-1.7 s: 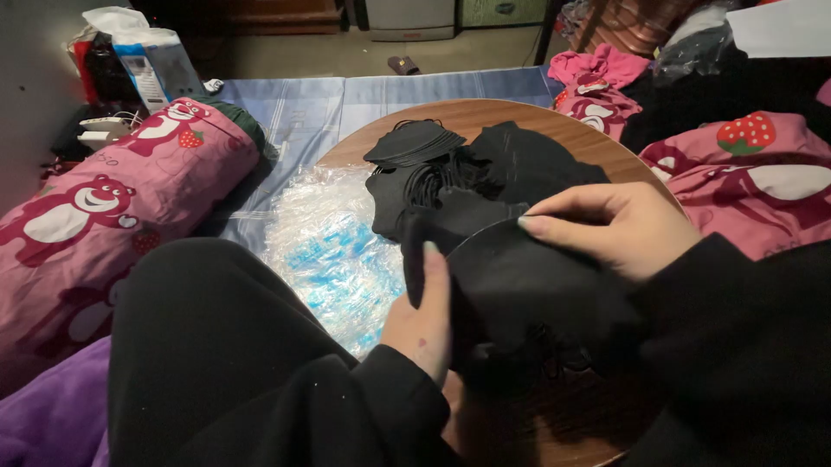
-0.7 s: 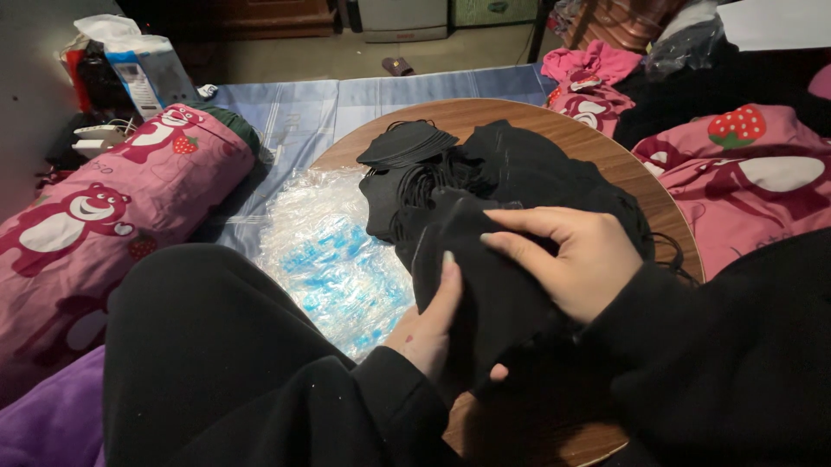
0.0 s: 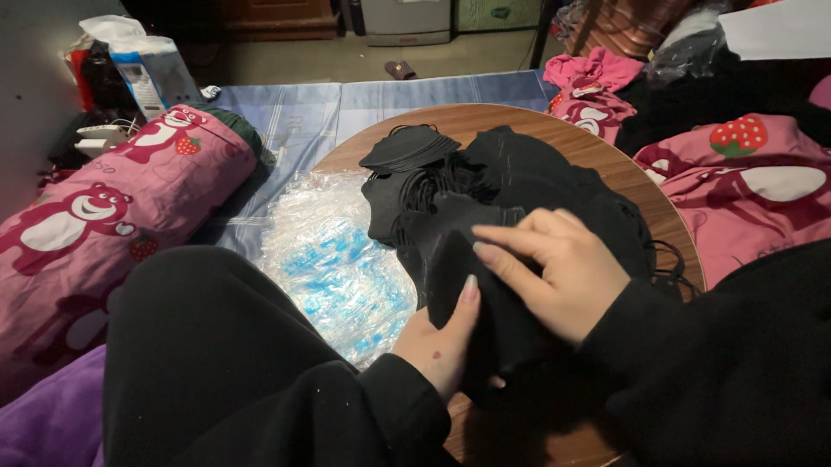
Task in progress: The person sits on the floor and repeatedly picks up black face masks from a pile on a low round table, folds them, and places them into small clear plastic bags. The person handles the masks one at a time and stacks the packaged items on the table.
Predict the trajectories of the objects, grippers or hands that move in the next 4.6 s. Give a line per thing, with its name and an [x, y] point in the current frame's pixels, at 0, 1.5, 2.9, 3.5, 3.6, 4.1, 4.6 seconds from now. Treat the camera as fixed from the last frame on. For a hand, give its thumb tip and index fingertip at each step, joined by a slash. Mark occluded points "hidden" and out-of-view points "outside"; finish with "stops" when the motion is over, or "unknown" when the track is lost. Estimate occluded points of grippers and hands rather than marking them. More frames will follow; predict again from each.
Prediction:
stack of black face masks: [491, 311] [441, 284] [472, 309] stops
left hand: [469, 284]/[479, 319] [397, 257]/[438, 314] [438, 270]/[449, 320] [424, 267]/[439, 324] stops
right hand: [488, 259]/[480, 238] [523, 273]/[515, 244] [509, 264]/[510, 240] [513, 255]/[511, 234] [510, 259]/[506, 237] [503, 261]/[498, 236] [498, 259]/[488, 236]

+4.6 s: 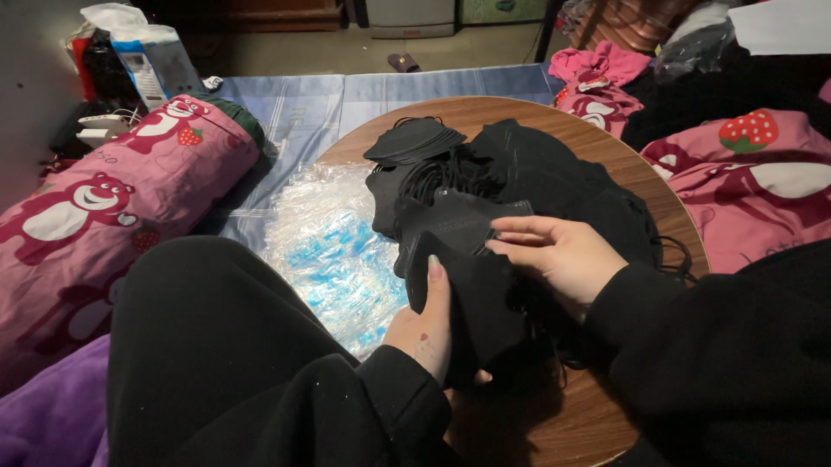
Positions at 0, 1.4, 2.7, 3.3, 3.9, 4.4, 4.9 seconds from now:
stack of black face masks: [470, 305] [485, 315] [495, 319] [404, 273] [459, 303] [470, 305] [478, 307]
small bunch of black face masks: [461, 227] [452, 231] [492, 196] [542, 239] [535, 232] stops
black face mask: hidden hidden hidden hidden [524, 226] [536, 225] [515, 275]
left hand: [433, 263]/[440, 319] [459, 272]/[460, 311] [474, 283]/[476, 325] [358, 248]/[420, 299] [418, 256]/[448, 312] [433, 258]/[458, 312] [468, 256]/[472, 282]
right hand: [503, 252]/[493, 229] [509, 240]/[498, 234] [545, 201]/[534, 157] [536, 256]/[529, 238] [519, 259]/[539, 193] [563, 197]/[581, 184] [529, 249]/[523, 220]

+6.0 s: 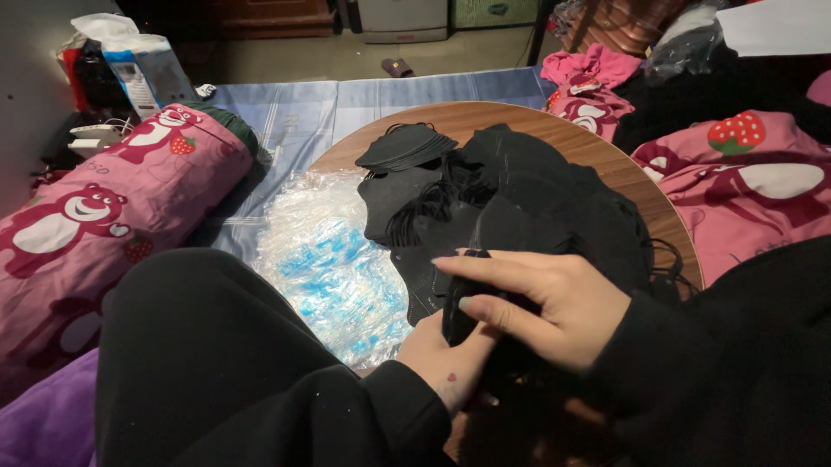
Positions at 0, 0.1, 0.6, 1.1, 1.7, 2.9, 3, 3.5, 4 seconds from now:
stack of black face masks: [478, 318] [475, 317] [433, 286] [480, 316] [505, 326] [461, 314] [464, 314] [470, 319] [489, 316]
black face mask: hidden hidden hidden [511, 237] [517, 238] [522, 275] [514, 281] [499, 296] [485, 296]
left hand: [495, 314]/[487, 341] [490, 309]/[485, 342] [384, 257]/[426, 305] [463, 279]/[470, 316] [499, 309]/[493, 369] [445, 267]/[457, 280] [450, 269]/[464, 286] [428, 261]/[454, 295] [488, 289]/[491, 312]
right hand: [478, 312]/[446, 268] [477, 310]/[448, 232] [511, 286]/[498, 236] [507, 255]/[525, 205] [510, 261]/[520, 204] [529, 250]/[534, 228] [523, 256]/[527, 232] [505, 266]/[512, 242] [502, 268]/[487, 248]

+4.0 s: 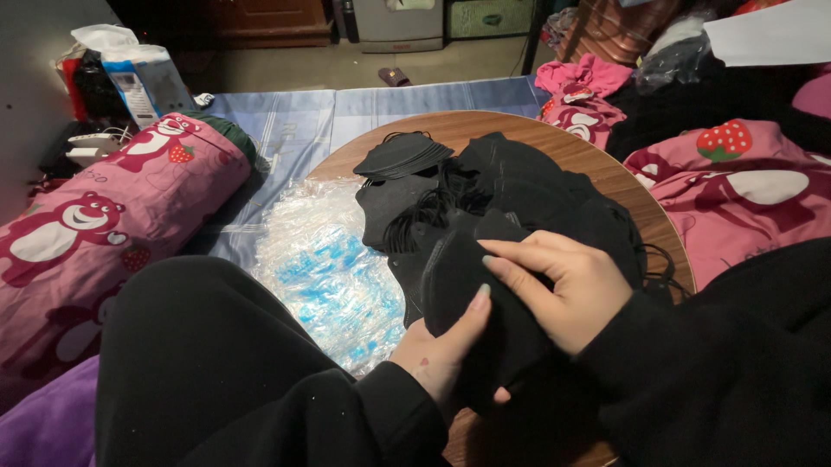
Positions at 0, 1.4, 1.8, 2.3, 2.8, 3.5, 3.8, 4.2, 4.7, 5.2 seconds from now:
stack of black face masks: [487, 318] [479, 321] [440, 286] [484, 320] [491, 323] [488, 322] [460, 319] [454, 327] [452, 321] [473, 325]
black face mask: hidden hidden hidden [510, 249] [506, 241] [576, 179] [510, 254] [501, 269] [499, 273] [492, 291]
left hand: [486, 291]/[489, 314] [483, 310]/[486, 337] [417, 272]/[430, 301] [484, 308]/[486, 335] [487, 311]/[487, 354] [486, 308]/[477, 360] [462, 286]/[466, 309] [434, 264]/[445, 283] [433, 273]/[445, 284] [476, 281]/[485, 284]
right hand: [500, 271]/[485, 251] [488, 293]/[475, 228] [510, 276]/[500, 238] [501, 276]/[507, 222] [501, 271]/[514, 210] [620, 141]/[625, 154] [534, 220]/[535, 170] [510, 241]/[514, 205] [510, 246]/[508, 189] [495, 267]/[489, 218]

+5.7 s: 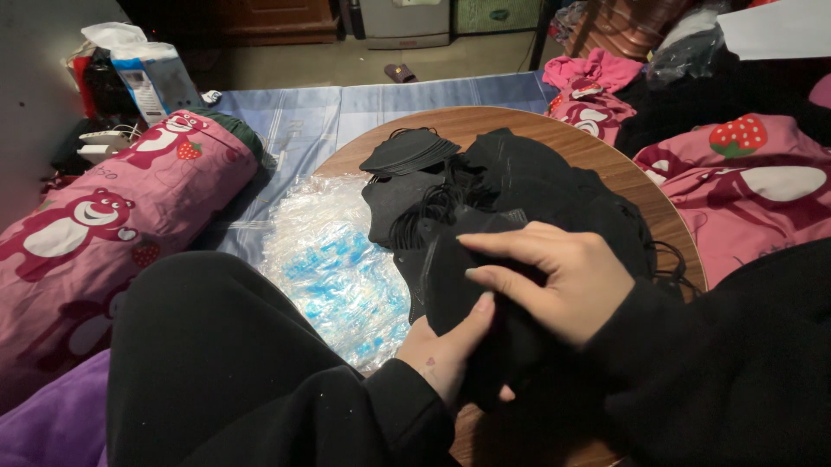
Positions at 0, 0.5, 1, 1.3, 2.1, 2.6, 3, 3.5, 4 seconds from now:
stack of black face masks: [483, 318] [479, 317] [478, 320] [491, 321] [519, 316] [531, 246] [524, 248] [523, 251] [497, 273]
clear plastic bag: hidden hidden hidden hidden hidden [340, 288] [340, 291] [336, 286] [407, 231]
left hand: [483, 300]/[496, 316] [488, 319]/[481, 327] [477, 315]/[475, 334] [484, 290]/[488, 336] [484, 284]/[500, 338] [344, 277]/[310, 296] [306, 288]/[305, 325] [306, 297]/[318, 307] [417, 271]/[427, 277]
right hand: [485, 282]/[467, 245] [470, 312]/[441, 269] [468, 296]/[451, 221] [498, 320]/[483, 263] [514, 307]/[481, 258] [528, 227]/[526, 221] [522, 230]/[521, 225] [529, 240]/[532, 238] [528, 238]/[490, 248]

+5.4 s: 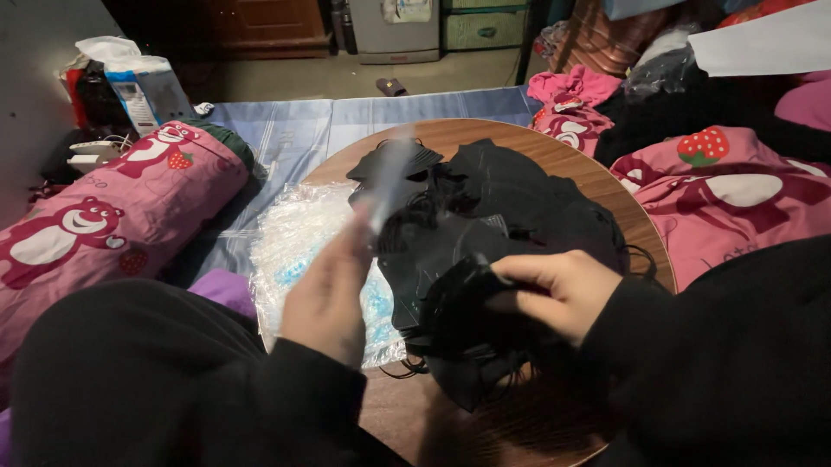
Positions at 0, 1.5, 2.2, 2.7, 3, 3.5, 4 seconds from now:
stack of black face masks: [478, 311] [489, 307] [493, 294] [476, 322] [464, 317] [469, 264] [504, 298]
clear plastic bag: [390, 188] [451, 254] [509, 286] [489, 319] [464, 314] [474, 251] [481, 278]
left hand: [357, 247]/[369, 223] [504, 344]/[521, 289] [417, 278]/[424, 262] [442, 314]/[444, 336] [436, 304]/[437, 325] [487, 329]/[473, 308] [464, 305]/[467, 323]
right hand: [530, 302]/[490, 277] [502, 261]/[480, 262] [496, 279]/[502, 252] [479, 321]/[466, 287] [489, 288]/[484, 269] [496, 258]/[470, 246] [523, 233]/[501, 244]

